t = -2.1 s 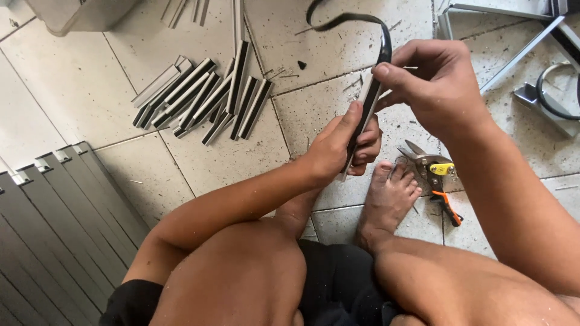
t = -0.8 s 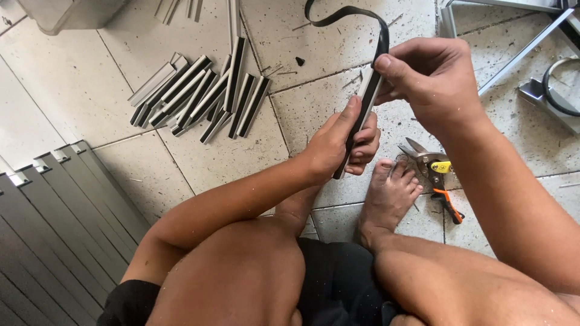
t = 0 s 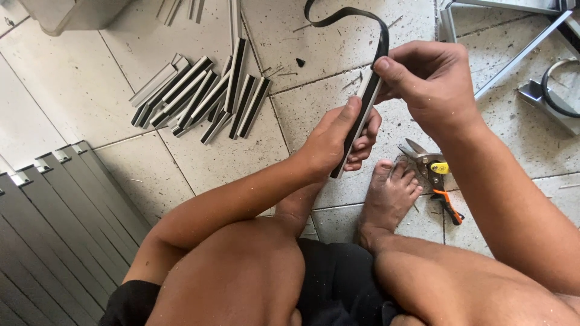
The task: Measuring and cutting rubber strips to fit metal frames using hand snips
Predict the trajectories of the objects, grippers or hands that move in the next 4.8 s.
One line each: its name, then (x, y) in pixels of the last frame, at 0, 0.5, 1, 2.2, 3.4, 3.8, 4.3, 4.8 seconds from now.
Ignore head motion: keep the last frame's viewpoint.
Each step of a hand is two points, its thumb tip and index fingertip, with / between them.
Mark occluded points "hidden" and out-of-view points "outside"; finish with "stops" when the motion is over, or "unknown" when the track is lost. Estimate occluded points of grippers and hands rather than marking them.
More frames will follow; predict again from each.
snips with orange and black handles: (437, 168) (437, 168) (437, 168) (377, 139) (437, 137) (454, 167) (415, 206) (415, 206)
long black rubber strip: (350, 11) (351, 13) (329, 16) (304, 34) (301, 33) (301, 33) (301, 33) (340, 34)
short aluminium channel: (357, 123) (350, 126) (326, 121) (325, 134) (324, 134) (279, 114) (267, 121) (266, 112)
short aluminium channel: hidden hidden hidden hidden hidden outside outside (442, 3)
left hand: (354, 94)/(374, 135) (361, 103)/(372, 124) (329, 116)/(332, 134) (321, 137)/(322, 153) (314, 142)/(326, 117) (276, 117)/(290, 97) (260, 118)/(266, 104) (239, 154)/(239, 123)
right hand: (379, 69)/(379, 63) (374, 73)/(376, 70) (412, 168)/(435, 126) (414, 173)/(411, 137) (458, 173)/(478, 141) (463, 199)/(507, 158) outside outside

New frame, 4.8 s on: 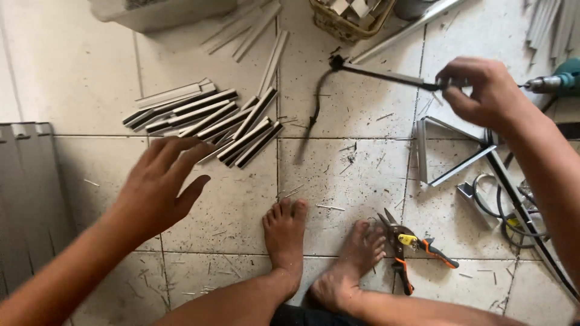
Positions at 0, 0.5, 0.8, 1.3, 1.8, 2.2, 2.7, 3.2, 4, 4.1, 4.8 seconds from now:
long black rubber strip: (322, 83) (274, 238) (263, 244) (293, 171) (286, 140) (271, 142) (311, 125) (334, 128) (321, 132) (320, 133) (318, 139)
short aluminium channel: (382, 76) (306, 203) (302, 220) (316, 187) (319, 159) (315, 160) (321, 159) (322, 161) (317, 163) stops
left hand: (209, 174)/(214, 144) (320, 225)/(325, 208) (313, 218)/(315, 230) (314, 195)/(318, 209) (317, 157)/(324, 171) (320, 157)/(321, 172) (321, 163)/(322, 176) (323, 164)/(325, 178) (319, 164)/(322, 179) stops
right hand: (445, 82)/(437, 84) (353, 193)/(354, 194) (358, 185)/(362, 178) (378, 108)/(379, 101) (349, 103)/(350, 103) (347, 116)/(343, 115) (351, 111)/(347, 111) (344, 112)/(345, 114) (338, 118)/(342, 126) (339, 119)/(344, 129) (339, 126)/(345, 134)

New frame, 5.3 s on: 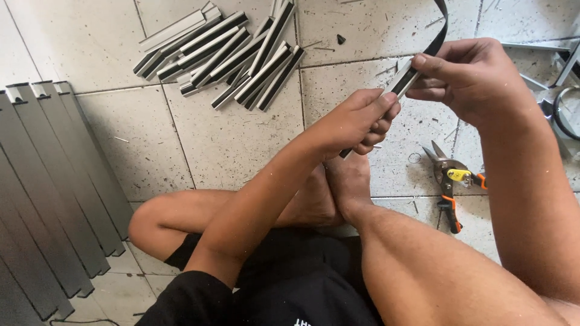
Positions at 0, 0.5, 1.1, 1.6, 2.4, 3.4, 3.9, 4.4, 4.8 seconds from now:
long black rubber strip: (444, 23) (439, 18) (441, 19) (438, 17) (434, 20) (438, 24) (439, 23) (439, 26) (434, 52)
short aluminium channel: (382, 106) (384, 98) (384, 99) (386, 97) (385, 99) (388, 102) (391, 101) (392, 102) (398, 111)
left hand: (394, 95)/(392, 117) (395, 89)/(393, 110) (395, 88)/(394, 109) (395, 82)/(394, 108) (396, 81)/(394, 110) (397, 84)/(395, 113) (400, 83)/(396, 113) (400, 85)/(399, 113) (404, 106)/(414, 115)
right hand: (423, 58)/(431, 72) (424, 41)/(424, 49) (425, 45)/(427, 58) (424, 41)/(426, 52) (421, 45)/(427, 57) (419, 49)/(424, 60) (419, 44)/(426, 58) (422, 45)/(430, 59) (434, 95)/(431, 90)

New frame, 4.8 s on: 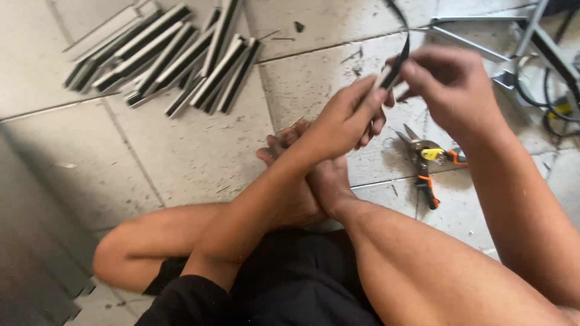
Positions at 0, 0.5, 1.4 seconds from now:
snips with orange and black handles: (429, 157) (446, 155) (458, 122)
long black rubber strip: (405, 34) (387, 45) (378, 40)
short aluminium channel: (373, 100) (362, 136) (360, 126)
left hand: (380, 95)/(391, 104) (367, 112)/(383, 119) (368, 119)/(375, 129)
right hand: (408, 80)/(404, 73) (447, 195)/(480, 154) (495, 164)/(497, 105)

